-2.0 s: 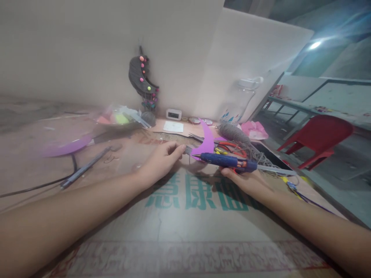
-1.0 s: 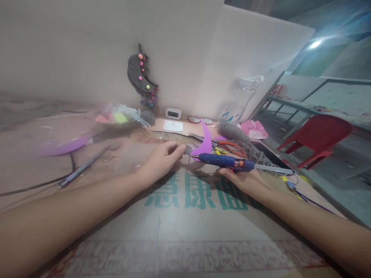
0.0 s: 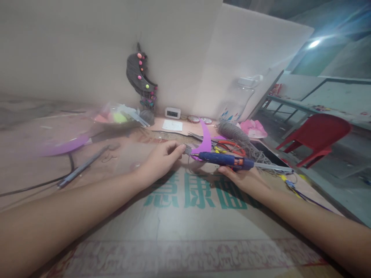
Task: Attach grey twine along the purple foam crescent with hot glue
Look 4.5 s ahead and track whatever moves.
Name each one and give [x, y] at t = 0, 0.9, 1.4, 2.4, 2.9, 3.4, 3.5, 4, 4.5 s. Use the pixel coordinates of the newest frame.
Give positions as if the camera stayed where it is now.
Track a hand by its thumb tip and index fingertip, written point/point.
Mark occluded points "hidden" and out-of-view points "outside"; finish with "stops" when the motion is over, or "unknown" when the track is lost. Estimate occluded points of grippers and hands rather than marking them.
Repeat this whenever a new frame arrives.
purple foam crescent: [206, 142] [206, 143] [208, 151] [213, 147] [203, 129] [210, 144] [203, 165] [213, 167] [220, 167]
blue hot glue gun: [224, 159] [226, 157] [237, 140] [188, 118] stops
grey twine strand: [188, 151] [189, 152] [189, 152] [189, 150] [186, 143] [190, 156] [193, 160] [194, 162] [194, 163]
left hand: [185, 146]/[181, 158] [186, 148]/[181, 159] [187, 147]/[180, 159] [188, 145]/[181, 157] [185, 139]/[179, 151] [189, 152]/[183, 163] [191, 155]/[185, 166] [193, 158]/[187, 168] [193, 159]/[189, 169]
right hand: [216, 166]/[217, 167] [218, 163]/[217, 165] [233, 144]/[230, 159] [189, 122]/[191, 123] [205, 146]/[201, 154] [196, 165]/[193, 166] [202, 158]/[199, 160] [207, 148]/[205, 151] [215, 146]/[214, 148]

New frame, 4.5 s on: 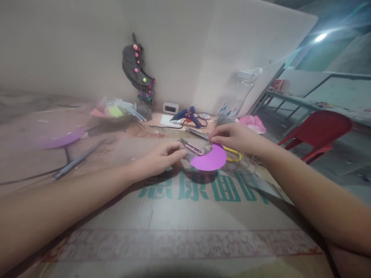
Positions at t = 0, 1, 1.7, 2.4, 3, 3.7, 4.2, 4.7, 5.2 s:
purple foam crescent: [214, 160] [219, 162] [215, 161] [212, 169] [213, 170] [213, 131] [205, 133] stops
grey twine strand: [189, 157] [189, 160] [185, 152] [187, 153] [188, 155] [184, 145] [189, 156] [188, 159] [187, 155]
left hand: [188, 152]/[183, 162] [188, 153]/[182, 164] [183, 144]/[179, 154] [187, 147]/[180, 156] [188, 150]/[182, 159] [183, 141]/[176, 151] [190, 154]/[188, 159] [189, 156]/[188, 162] [187, 150]/[186, 161]
right hand: [211, 140]/[210, 143] [206, 139]/[203, 138] [192, 150]/[194, 151] [191, 158]/[194, 158] [190, 155]/[194, 155] [201, 139]/[204, 150] stops

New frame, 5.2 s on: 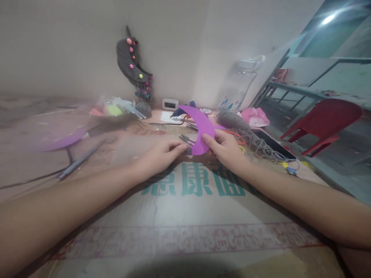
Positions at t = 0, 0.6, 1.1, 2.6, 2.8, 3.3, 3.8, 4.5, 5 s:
purple foam crescent: [205, 127] [209, 124] [202, 172] [192, 182] [192, 180] [192, 182] [192, 183] stops
small metal thread snips: [188, 140] [188, 140] [188, 140] hidden hidden [208, 144] [199, 151] stops
grey twine strand: [189, 151] [185, 148] [195, 142] [191, 151] [190, 149] [189, 150] stops
left hand: [189, 146]/[188, 157] [181, 132]/[177, 140] [186, 141]/[182, 144] [187, 141]/[184, 157] [186, 141]/[183, 156] [186, 142]/[183, 155] [187, 143]/[184, 157] stops
right hand: [202, 135]/[206, 145] [204, 132]/[208, 144] [210, 155]/[204, 156] [207, 132]/[199, 129] [214, 121]/[205, 114] [210, 151]/[201, 139] [206, 157]/[198, 147] [203, 160]/[196, 151] [203, 159]/[197, 151]

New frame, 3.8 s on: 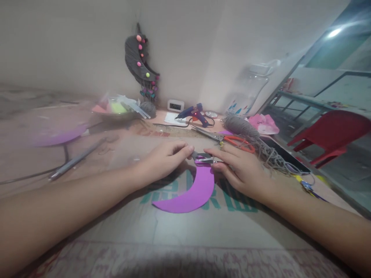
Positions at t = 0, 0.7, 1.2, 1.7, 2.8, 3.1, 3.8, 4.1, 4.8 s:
purple foam crescent: [198, 194] [197, 196] [196, 197] [198, 195] [196, 199] [197, 199] [195, 201] [194, 201] [198, 204]
small metal thread snips: [208, 158] [206, 161] [207, 161] [212, 155] [209, 160] [208, 162] [208, 163] [209, 164] [221, 148]
right hand: [214, 164]/[205, 152] [211, 167]/[203, 157] [210, 166]/[204, 157] [217, 161]/[207, 149] [215, 166]/[206, 156] [214, 168]/[205, 157] [214, 168]/[204, 158] [215, 168]/[204, 158] [224, 155]/[213, 145]

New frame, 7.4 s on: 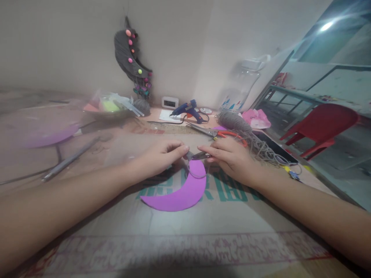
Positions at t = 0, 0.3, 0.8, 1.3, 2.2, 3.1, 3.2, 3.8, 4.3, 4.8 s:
small metal thread snips: [203, 155] [203, 156] [219, 139] [202, 156] [202, 157] [203, 155] [202, 157] [201, 159] [210, 147] [207, 145]
right hand: [208, 158]/[197, 150] [208, 158]/[197, 151] [220, 142]/[208, 132] [208, 159]/[198, 150] [207, 159]/[198, 152] [209, 158]/[198, 149] [209, 158]/[198, 151] [207, 159]/[197, 154] [213, 153]/[202, 142] [209, 149]/[203, 140]

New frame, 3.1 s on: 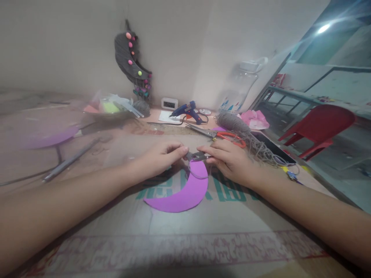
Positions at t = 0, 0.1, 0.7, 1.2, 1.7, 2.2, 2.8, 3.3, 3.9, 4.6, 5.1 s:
small metal thread snips: [202, 156] [201, 157] [200, 159] [209, 147] [206, 146] [204, 146] [209, 145] [201, 157] stops
right hand: [208, 159]/[197, 150] [208, 159]/[197, 151] [206, 160]/[196, 154] [211, 154]/[201, 143] [208, 150]/[202, 141] [208, 150]/[201, 142] [212, 151]/[203, 141] [207, 159]/[199, 151] stops

